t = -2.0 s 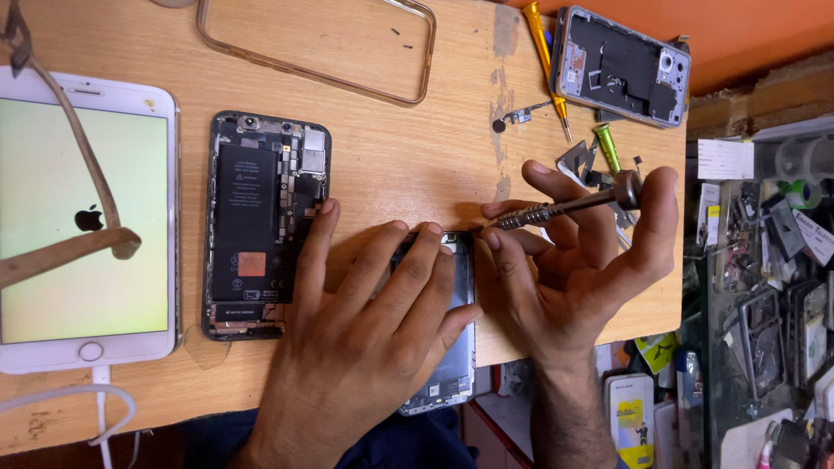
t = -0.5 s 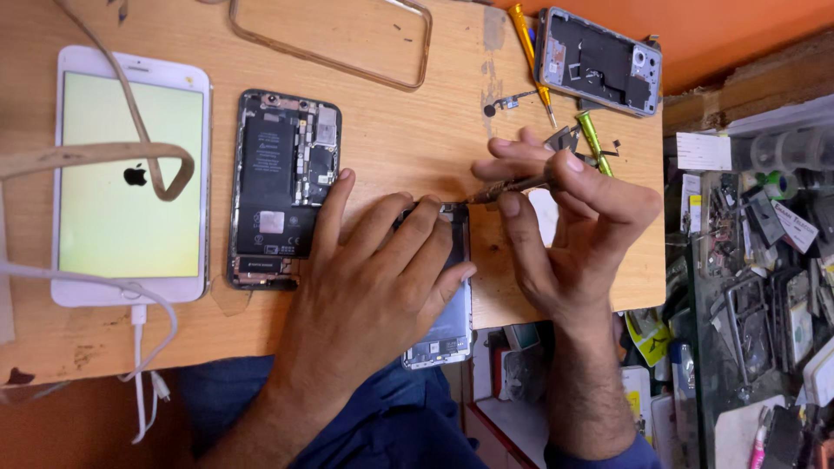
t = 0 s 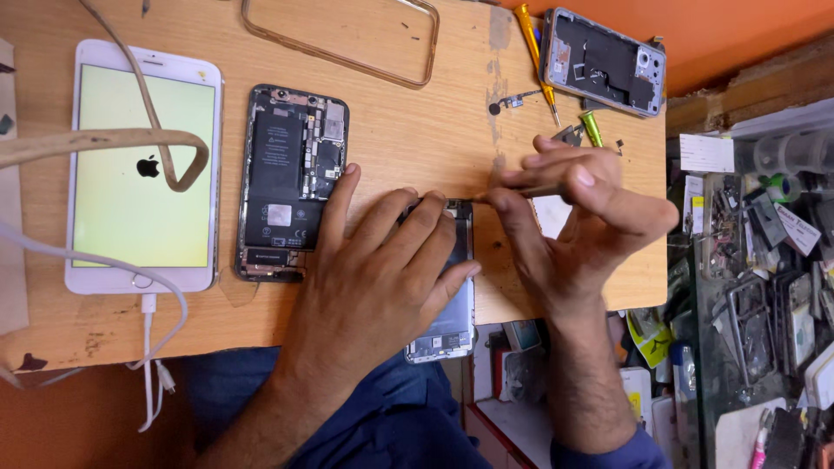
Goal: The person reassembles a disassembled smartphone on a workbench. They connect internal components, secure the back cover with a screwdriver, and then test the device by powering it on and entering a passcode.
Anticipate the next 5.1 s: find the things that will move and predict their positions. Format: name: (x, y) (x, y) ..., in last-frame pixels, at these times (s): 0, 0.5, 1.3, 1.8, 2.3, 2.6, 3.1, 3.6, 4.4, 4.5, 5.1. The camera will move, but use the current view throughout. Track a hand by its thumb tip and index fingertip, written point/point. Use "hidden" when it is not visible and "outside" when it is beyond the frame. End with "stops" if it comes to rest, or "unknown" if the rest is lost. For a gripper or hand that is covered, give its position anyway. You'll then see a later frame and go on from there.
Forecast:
silver precision screwdriver with red collar: (528, 191) (525, 177) (559, 120) (580, 146) (539, 199) (548, 208) (558, 221) (591, 198) (547, 190) (546, 191) (517, 206)
left hand: (470, 277)/(440, 226) (472, 277)/(443, 218) (474, 281)/(442, 208) (456, 253)/(442, 212) (450, 255)/(441, 245) (452, 259)/(437, 247) (453, 253)/(433, 247) (464, 279)/(439, 208) (466, 274)/(441, 214) stops
right hand: (493, 189)/(578, 172) (492, 195)/(583, 140) (516, 144)/(652, 69) (533, 165)/(684, 92) (513, 218)/(640, 146) (517, 223)/(657, 171) (513, 226)/(696, 193) (539, 194)/(744, 188) (505, 206)/(638, 161) (503, 206)/(636, 160) (488, 220)/(565, 198)

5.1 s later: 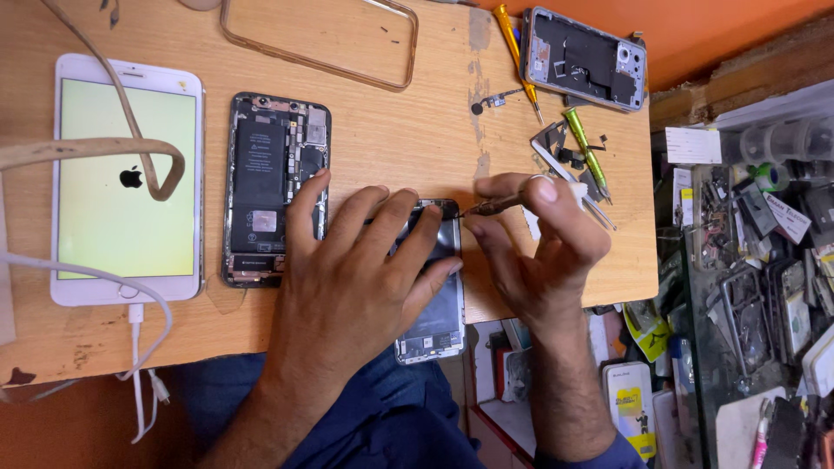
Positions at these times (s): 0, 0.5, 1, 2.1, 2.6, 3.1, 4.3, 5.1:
silver precision screwdriver with red collar: (502, 203) (509, 203) (514, 202) (550, 120) (501, 70) stops
phone display assembly with flex cables: (434, 289) (432, 288) (432, 292) (424, 292) (417, 309) (439, 361) outside outside
left hand: (459, 271)/(430, 212) (456, 271)/(430, 212) (453, 270)/(431, 211) (458, 296)/(421, 218) (399, 388)/(403, 369) outside outside/(455, 457) outside/(453, 437)
right hand: (475, 218)/(546, 193) (477, 212)/(558, 186) (491, 199)/(572, 179) (515, 127)/(617, 41) (519, 117)/(541, 88) (469, 389)/(472, 326) (457, 437)/(484, 400) (453, 461)/(478, 419)

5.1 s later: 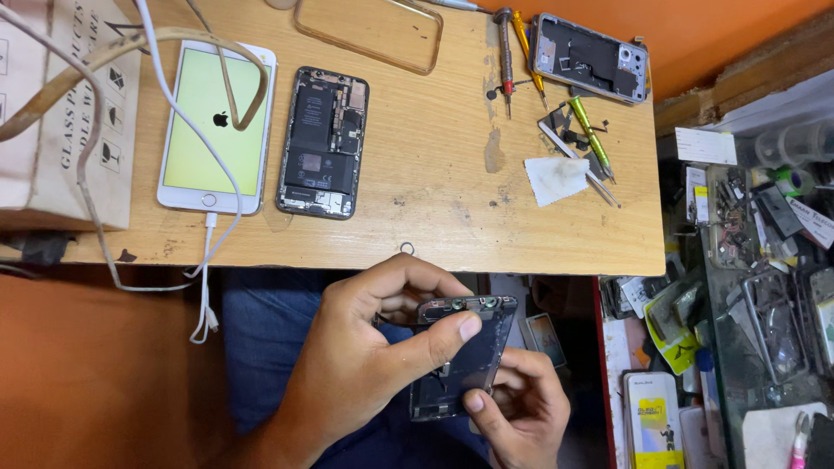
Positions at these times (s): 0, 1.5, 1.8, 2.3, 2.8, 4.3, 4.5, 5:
phone display assembly with flex cables: (459, 358) (461, 288) (512, 306) (571, 306) (554, 315) (504, 336) (509, 337) (532, 327)
opened phone body with exposed battery: (323, 143) (323, 143) (323, 143) (366, 169) (416, 197) stops
left hand: (469, 325)/(463, 299) (434, 365)/(415, 318) (369, 288)/(340, 250) (436, 306)/(393, 242) (433, 254)/(414, 217) (481, 316)/(471, 282) (484, 320)/(472, 296) (517, 360)/(509, 342)
right hand: (471, 390)/(493, 355) (472, 327)/(481, 292) (520, 338)/(521, 295) (570, 327)/(565, 278) (549, 322)/(545, 268) (530, 314)/(513, 292) (529, 310)/(516, 310) (533, 320)/(534, 320)

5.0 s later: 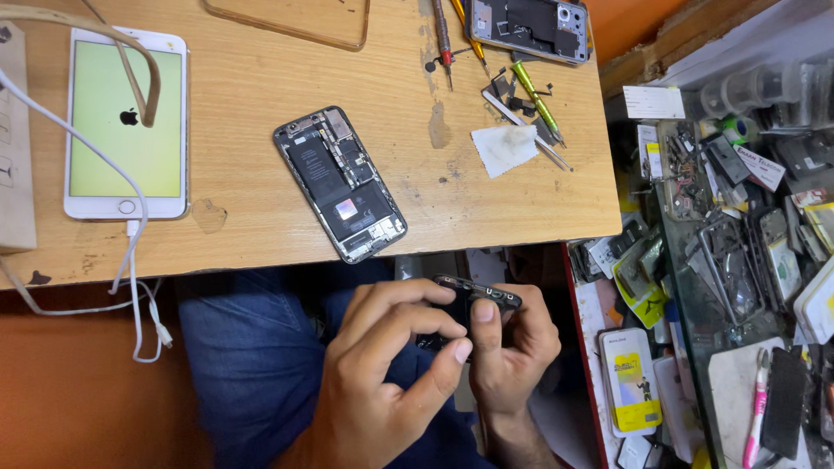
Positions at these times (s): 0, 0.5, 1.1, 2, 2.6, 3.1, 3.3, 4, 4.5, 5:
phone display assembly with flex cables: (467, 307) (474, 311) (467, 323) (484, 326) (489, 301) (479, 302) (483, 301) (541, 285) (474, 166) (406, 157)
opened phone body with exposed battery: (339, 185) (339, 185) (339, 185) (339, 185) (339, 185) (339, 185) (339, 185) (373, 181) (386, 201) (389, 203)
left hand: (460, 344)/(448, 326) (459, 332)/(445, 304) (456, 338)/(433, 298) (346, 269)/(335, 237) (434, 291)/(410, 257) (431, 292)/(434, 269) (427, 293)/(431, 266) (364, 230)/(327, 124) (354, 235)/(311, 145) (342, 227)/(343, 174)
right hand: (483, 298)/(486, 298) (480, 313)/(489, 304) (469, 326)/(482, 312) (523, 277)/(507, 272) (528, 292)/(499, 251) (485, 302)/(494, 270) (485, 301)/(490, 267) (593, 255)/(525, 221) (490, 199)/(459, 141) (424, 186)/(383, 131)

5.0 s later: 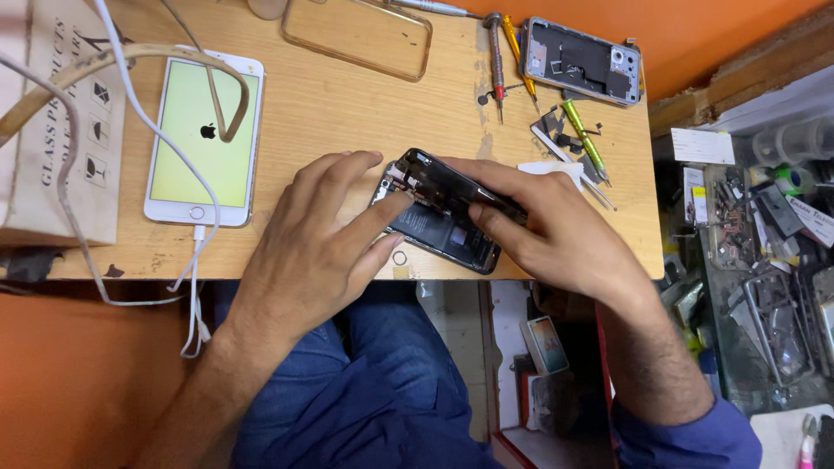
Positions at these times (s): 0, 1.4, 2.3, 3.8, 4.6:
left hand: (391, 246)/(400, 196) (398, 239)/(407, 195) (422, 260)/(401, 195) (431, 261)/(414, 202) (404, 222)/(409, 204)

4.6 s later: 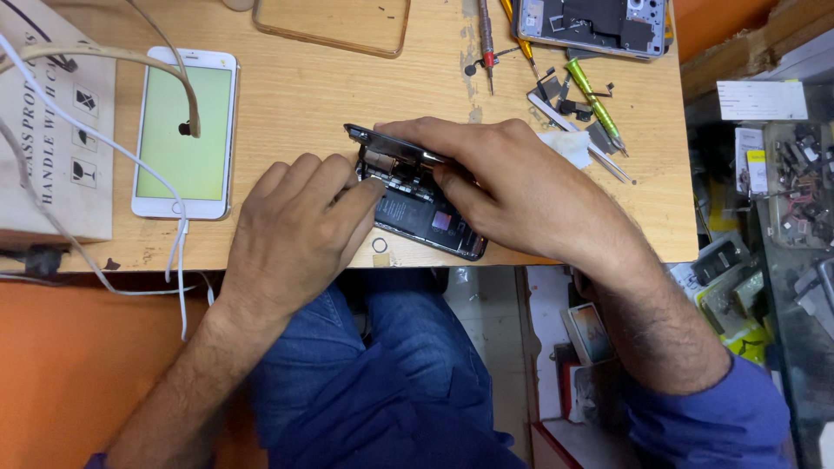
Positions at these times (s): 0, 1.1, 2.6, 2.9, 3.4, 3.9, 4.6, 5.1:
phone display assembly with flex cables: (405, 150) (410, 145) (417, 154) (413, 151) (414, 155) (419, 157) (416, 161) (434, 165)
left hand: (371, 205)/(373, 185) (360, 193)/(358, 195) (418, 252)/(399, 185) (419, 251)/(399, 191) (420, 245)/(401, 190) (424, 266)/(387, 199) (390, 188)/(370, 104) (393, 157)/(393, 115)
right hand: (441, 176)/(382, 125) (441, 174)/(384, 121) (443, 175)/(392, 127) (441, 175)/(393, 128) (438, 173)/(392, 128) (441, 177)/(399, 135) (438, 187)/(392, 128) (476, 219)/(478, 182)

